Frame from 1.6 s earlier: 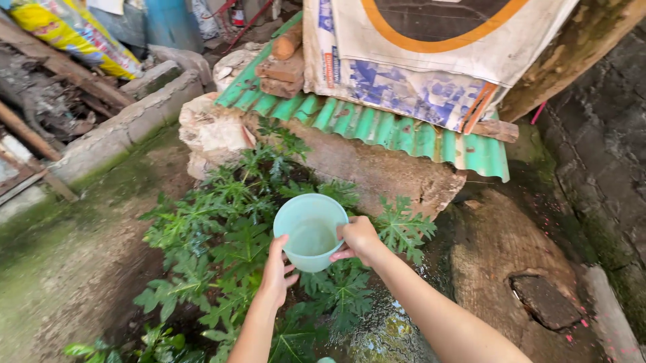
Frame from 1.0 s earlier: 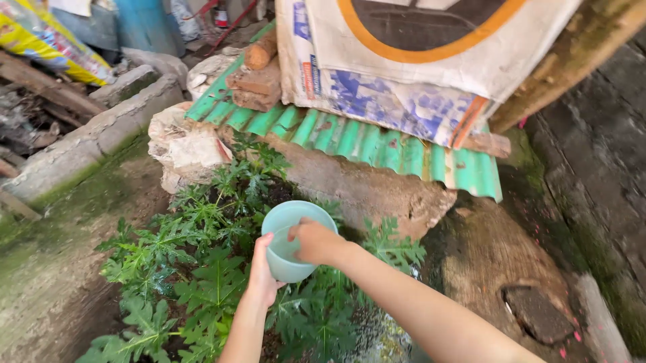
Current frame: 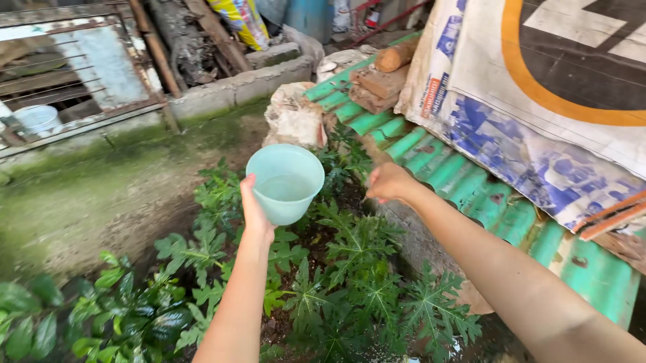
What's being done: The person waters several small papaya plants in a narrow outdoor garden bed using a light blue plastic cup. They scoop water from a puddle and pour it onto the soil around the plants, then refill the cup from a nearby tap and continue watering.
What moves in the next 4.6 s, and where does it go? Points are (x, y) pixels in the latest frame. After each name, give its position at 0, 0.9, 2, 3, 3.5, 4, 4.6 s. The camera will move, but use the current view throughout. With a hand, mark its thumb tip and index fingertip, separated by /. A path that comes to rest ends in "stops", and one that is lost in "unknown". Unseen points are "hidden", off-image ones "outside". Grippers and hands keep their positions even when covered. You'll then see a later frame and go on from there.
light blue plastic cup: (285, 184) (303, 207) (263, 208) (258, 247) (260, 261) (274, 260) (287, 258)
left hand: (248, 169)/(265, 179) (272, 184)/(274, 194) (221, 191)/(240, 199) (217, 235)/(240, 241) (224, 251)/(239, 254) (243, 257)/(254, 253) (259, 254)/(267, 250)
right hand: (368, 194)/(371, 192) (292, 231)/(297, 229) (369, 223)/(359, 204) (373, 256)/(375, 267) (357, 246)/(364, 265) (360, 265)/(360, 269) (358, 278)/(360, 276)

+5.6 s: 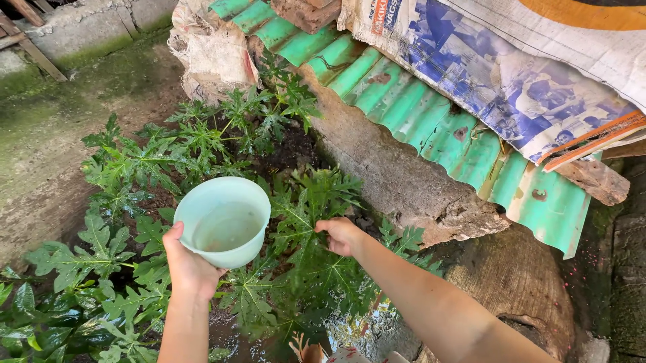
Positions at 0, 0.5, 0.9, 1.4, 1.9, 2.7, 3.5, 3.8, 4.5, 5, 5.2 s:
light blue plastic cup: (222, 222) (221, 219) (221, 218) (207, 225) (111, 253) (52, 299) (38, 312) (37, 315) (37, 315) (16, 301) (23, 290)
left hand: (180, 225)/(196, 215) (177, 217)/(197, 217) (173, 214)/(197, 214) (151, 224)/(187, 221) (39, 268)/(92, 252) outside/(33, 301) outside/(24, 318) outside/(23, 320) outside/(22, 315) outside outside/(1, 290)
right hand: (312, 232)/(324, 223) (311, 227)/(318, 222) (316, 225)/(321, 217) (318, 228)/(318, 221) (312, 216)/(335, 205) (181, 261)/(214, 240) (175, 259)/(200, 242) (168, 257)/(196, 242) (190, 249)/(217, 230) (233, 225)/(240, 216) (245, 221)/(246, 215)

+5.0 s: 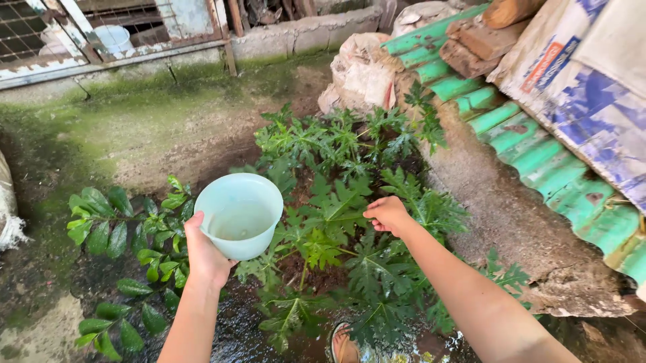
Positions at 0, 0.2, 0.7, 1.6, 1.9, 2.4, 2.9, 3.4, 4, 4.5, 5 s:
light blue plastic cup: (238, 215) (250, 207) (275, 191) (364, 198) (333, 179) (330, 165) (385, 170) (311, 165) (333, 161) (355, 170) (351, 163)
left hand: (198, 209)/(218, 213) (209, 200)/(228, 205) (235, 182)/(252, 186) (358, 168)/(344, 182) (310, 157)/(311, 168) (302, 141)/(306, 158) (374, 139)/(362, 156) (280, 140)/(287, 158) (309, 136)/(305, 149) (336, 145)/(332, 156) (324, 136)/(330, 148)
right hand: (364, 215)/(367, 210) (376, 213)/(375, 210) (364, 247)/(364, 214) (342, 201)/(342, 205) (385, 85)/(390, 90) (402, 92)/(416, 52) (363, 198)/(364, 197) (381, 88)/(384, 55) (331, 188)/(323, 180) (381, 148)/(388, 144) (464, 168)/(459, 167)

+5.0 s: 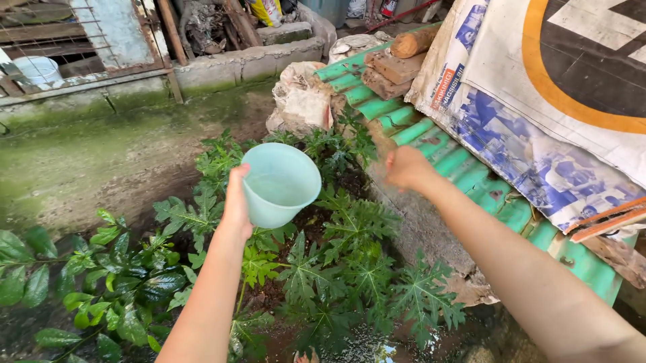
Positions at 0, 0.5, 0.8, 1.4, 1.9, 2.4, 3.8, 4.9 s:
light blue plastic cup: (280, 185) (304, 192) (293, 204) (135, 224) (155, 238) (161, 246) (172, 251) (143, 259)
left hand: (247, 163)/(260, 172) (278, 167)/(283, 175) (264, 176)/(270, 184) (67, 208)/(115, 212) (90, 223)/(133, 227) (104, 221)/(151, 222) (111, 229)/(153, 232) (78, 244)/(123, 241)
right hand: (389, 180)/(386, 180) (298, 206)/(296, 197) (287, 205)/(289, 206) (263, 186)/(261, 180) (194, 214)/(182, 202) (155, 238)/(165, 234) (162, 274)/(162, 269) (137, 256)/(139, 257)

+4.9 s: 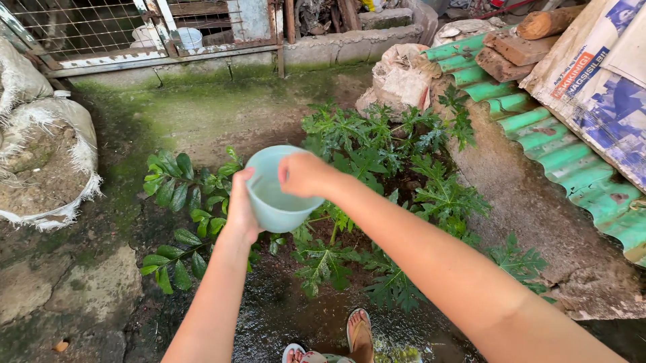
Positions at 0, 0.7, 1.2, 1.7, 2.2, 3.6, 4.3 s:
light blue plastic cup: (284, 188) (271, 186) (247, 181) (287, 185) (223, 182) (185, 142) (191, 139)
left hand: (253, 161)/(266, 172) (239, 157)/(256, 169) (205, 162)/(223, 173) (256, 158)/(272, 171) (179, 158)/(208, 175) (147, 110)/(180, 130) (153, 106)/(184, 129)
right hand: (283, 183)/(282, 186) (323, 172)/(331, 178) (331, 170)/(328, 162) (283, 207)/(289, 203) (223, 145)/(235, 143) (193, 123)/(199, 123) (224, 124)/(221, 118)

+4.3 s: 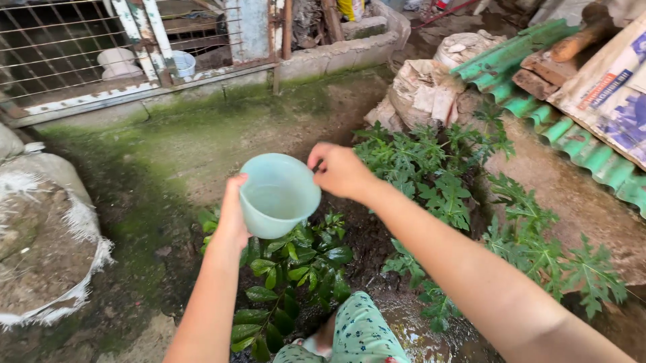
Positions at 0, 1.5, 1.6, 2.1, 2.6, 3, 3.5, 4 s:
light blue plastic cup: (278, 195) (368, 158) (375, 155) (339, 147) (298, 140) (318, 151) (342, 164) (332, 143)
left hand: (246, 170)/(257, 182) (362, 126)/(353, 148) (368, 123)/(357, 145) (320, 121)/(326, 137) (276, 119)/(281, 138) (296, 128)/(301, 143) (327, 138)/(328, 159) (316, 117)/(319, 138)
right hand: (318, 176)/(310, 169) (381, 149)/(373, 144) (360, 171)/(361, 170) (369, 118)/(377, 128) (403, 135)/(401, 132) (369, 125)/(363, 118) (331, 156)/(343, 160) (402, 118)/(400, 117)

